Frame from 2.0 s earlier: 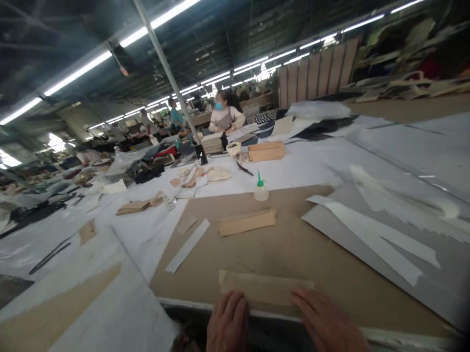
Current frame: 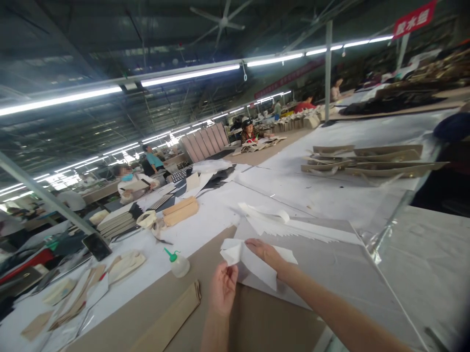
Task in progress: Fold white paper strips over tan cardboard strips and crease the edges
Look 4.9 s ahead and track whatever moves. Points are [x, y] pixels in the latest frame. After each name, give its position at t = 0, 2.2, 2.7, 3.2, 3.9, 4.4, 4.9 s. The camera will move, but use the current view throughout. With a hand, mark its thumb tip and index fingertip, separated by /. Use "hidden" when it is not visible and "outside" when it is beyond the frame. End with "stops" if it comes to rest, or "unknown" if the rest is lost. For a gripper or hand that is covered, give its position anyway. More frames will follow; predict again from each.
white paper strip: [253, 262] outside outside outside outside outside outside
right hand: [245, 250]/[245, 245] outside outside outside outside outside outside

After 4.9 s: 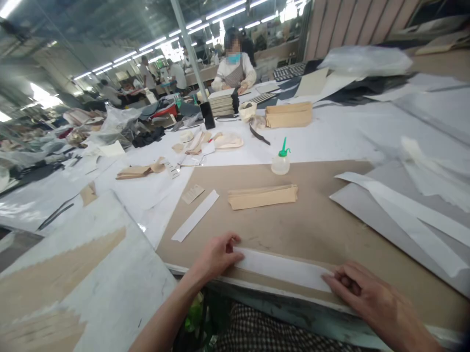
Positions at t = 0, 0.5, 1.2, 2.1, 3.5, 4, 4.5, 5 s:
left hand: [240, 257]/[239, 244] [239, 258]/[239, 245] [237, 259]/[238, 245] [237, 259]/[237, 247] [239, 279]/[255, 265] [243, 284]/[253, 270] unknown
right hand: [326, 275]/[339, 286] [326, 275]/[338, 286] [325, 273]/[338, 284] [328, 273]/[339, 286] [333, 284]/[318, 275] [367, 286]/[340, 269] [278, 315]/[291, 273] [355, 316]/[351, 292]

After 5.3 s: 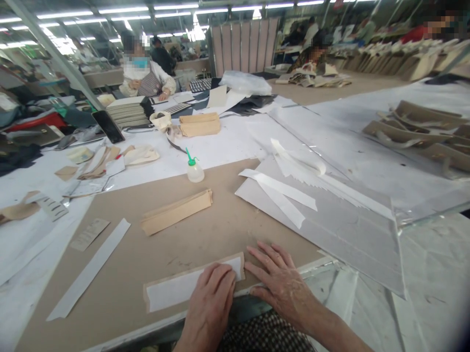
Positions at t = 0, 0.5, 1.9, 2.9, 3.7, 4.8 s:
left hand: [232, 284]/[238, 274] [231, 284]/[238, 271] [230, 287]/[237, 274] [239, 304]/[239, 284] [235, 307]/[239, 289] [229, 276]/[236, 260]
right hand: [254, 285]/[244, 265] [257, 280]/[244, 273] [250, 282]/[238, 270] [241, 266]/[240, 268] [244, 275]/[245, 269] [248, 262]/[236, 257]

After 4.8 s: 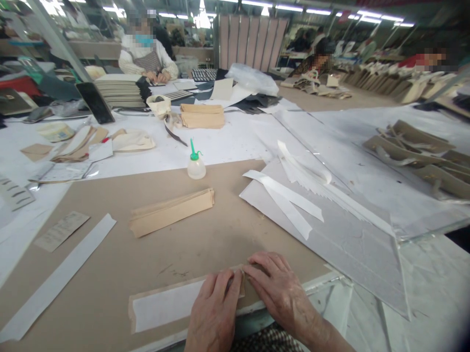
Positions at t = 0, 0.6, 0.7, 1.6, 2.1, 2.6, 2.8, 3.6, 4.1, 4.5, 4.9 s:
white paper strip: [189, 299] [189, 299] [189, 300] [189, 301] [189, 300] [187, 301] [187, 299] [197, 296] [198, 290] [192, 290] [193, 287]
tan cardboard strip: [188, 297] [188, 297] [188, 298] [188, 299] [188, 298] [187, 298] [187, 297] [198, 292] [199, 286] [192, 287] [194, 283]
left hand: [232, 292]/[240, 272] [231, 290]/[240, 281] [229, 289]/[239, 280] [231, 290]/[240, 282] [231, 291]/[240, 283] [230, 289]/[238, 283] [231, 288]/[239, 284] [152, 295]/[153, 286] [143, 302]/[142, 282] [111, 324]/[131, 290] [119, 326]/[119, 332]
right hand: [255, 276]/[242, 270] [254, 274]/[243, 272] [258, 273]/[248, 272] [259, 284]/[243, 278] [257, 288]/[241, 275] [253, 282]/[240, 273] [257, 291]/[239, 273] [239, 296]/[226, 292] [165, 324]/[139, 324] [163, 315]/[143, 316] [161, 324]/[125, 328]

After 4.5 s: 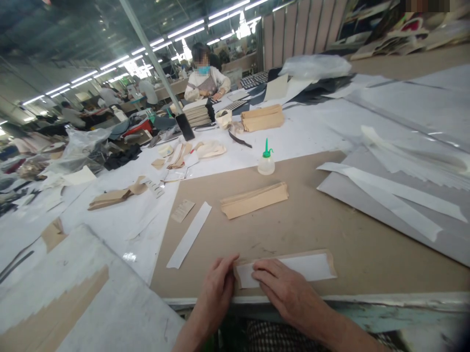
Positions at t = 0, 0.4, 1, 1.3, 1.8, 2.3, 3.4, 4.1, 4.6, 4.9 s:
left hand: [228, 278]/[238, 258] [233, 281]/[234, 285] [232, 292]/[239, 282] [230, 296]/[239, 283] [230, 294]/[240, 279] [230, 298]/[243, 280] [227, 286]/[238, 272] [231, 271]/[232, 268] [233, 273]/[237, 266] [232, 274]/[238, 269]
right hand: [267, 282]/[251, 278] [267, 288]/[243, 281] [265, 287]/[242, 282] [264, 290]/[242, 283] [262, 288]/[242, 283] [264, 290]/[244, 282] [265, 289]/[246, 283] [254, 292]/[241, 272] stops

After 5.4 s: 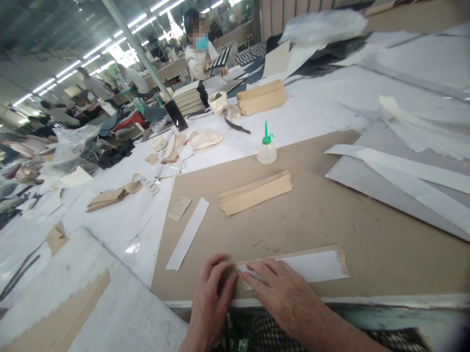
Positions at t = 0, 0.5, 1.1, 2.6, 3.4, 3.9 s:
white paper strip: [294, 268] [294, 268] [295, 268] [291, 279] [290, 277] [289, 276]
tan cardboard strip: [294, 265] [294, 265] [295, 265] [290, 277] [289, 275] [288, 273]
left hand: [230, 276]/[234, 269] [234, 282]/[240, 272] [237, 281]/[242, 271] [237, 276]/[237, 275] [232, 272]/[240, 273] [241, 279]/[241, 278]
right hand: [256, 291]/[242, 274] [258, 291]/[242, 275] [257, 291]/[242, 275] [259, 273]/[254, 273] [254, 268]/[244, 270] [260, 269]/[252, 268]

